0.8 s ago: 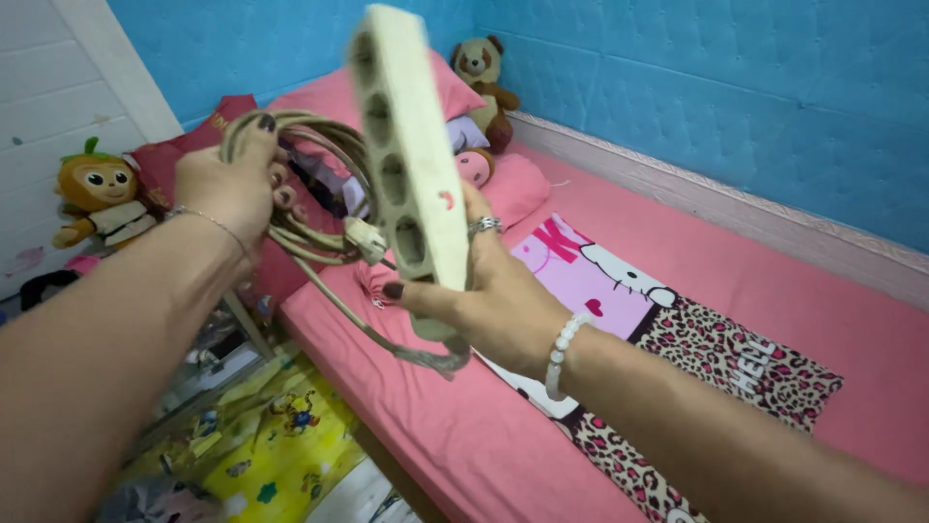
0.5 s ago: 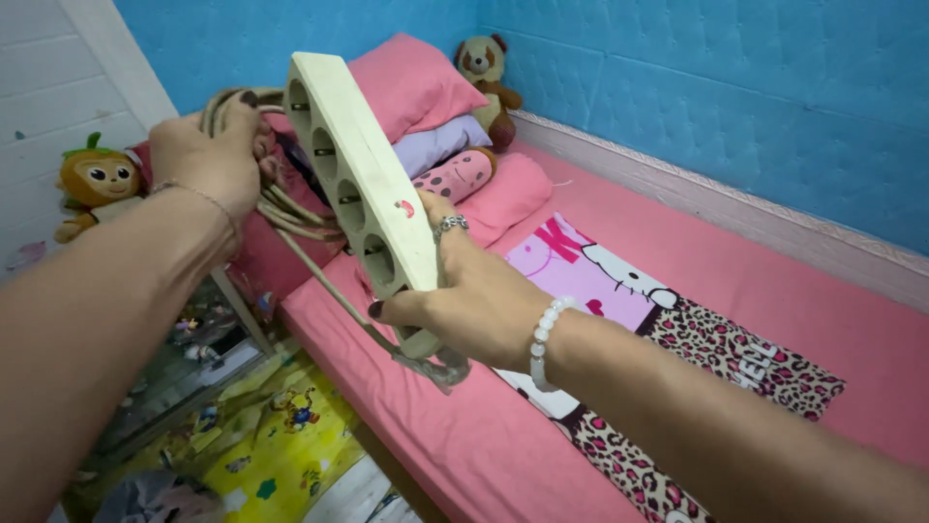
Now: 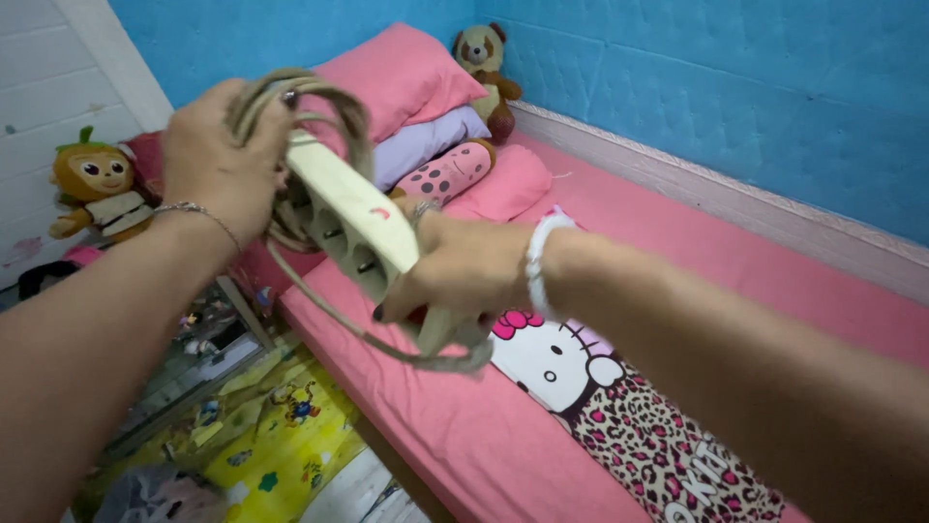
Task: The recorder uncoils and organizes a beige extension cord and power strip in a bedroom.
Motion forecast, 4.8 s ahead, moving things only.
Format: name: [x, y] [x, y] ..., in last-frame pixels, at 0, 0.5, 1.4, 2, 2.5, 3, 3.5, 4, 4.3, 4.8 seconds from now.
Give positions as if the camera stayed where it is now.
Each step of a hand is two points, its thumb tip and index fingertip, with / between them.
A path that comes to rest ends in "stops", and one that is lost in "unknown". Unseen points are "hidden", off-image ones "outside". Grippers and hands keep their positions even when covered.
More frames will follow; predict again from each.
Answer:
beige power strip with coiled cord: [341, 211] [416, 202] [481, 186] [764, 210] outside outside outside outside outside hidden
left hand: [282, 102]/[283, 119] [389, 138]/[401, 167] [445, 144]/[433, 185] [683, 201]/[724, 203] outside outside outside outside outside unknown
right hand: [386, 314]/[388, 248] [461, 160]/[436, 185] [556, 176]/[527, 205] [872, 262]/[803, 273] outside outside outside outside unknown

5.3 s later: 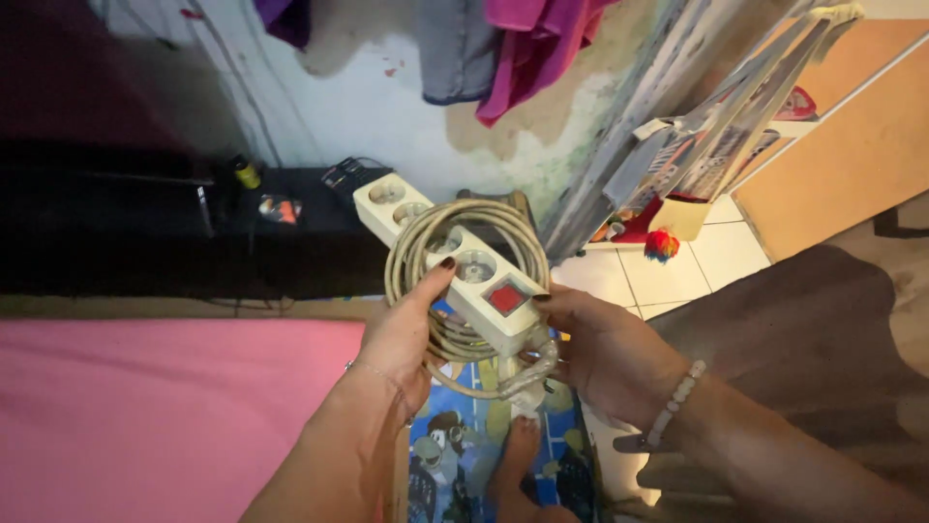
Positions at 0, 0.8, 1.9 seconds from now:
beige power strip with coiled cord: [457, 269] [532, 195] [570, 228]
left hand: [448, 266]/[475, 270] [526, 195]/[527, 205] [555, 228]/[562, 238]
right hand: [547, 302]/[510, 289] [604, 191]/[583, 201] [609, 210]/[602, 219]

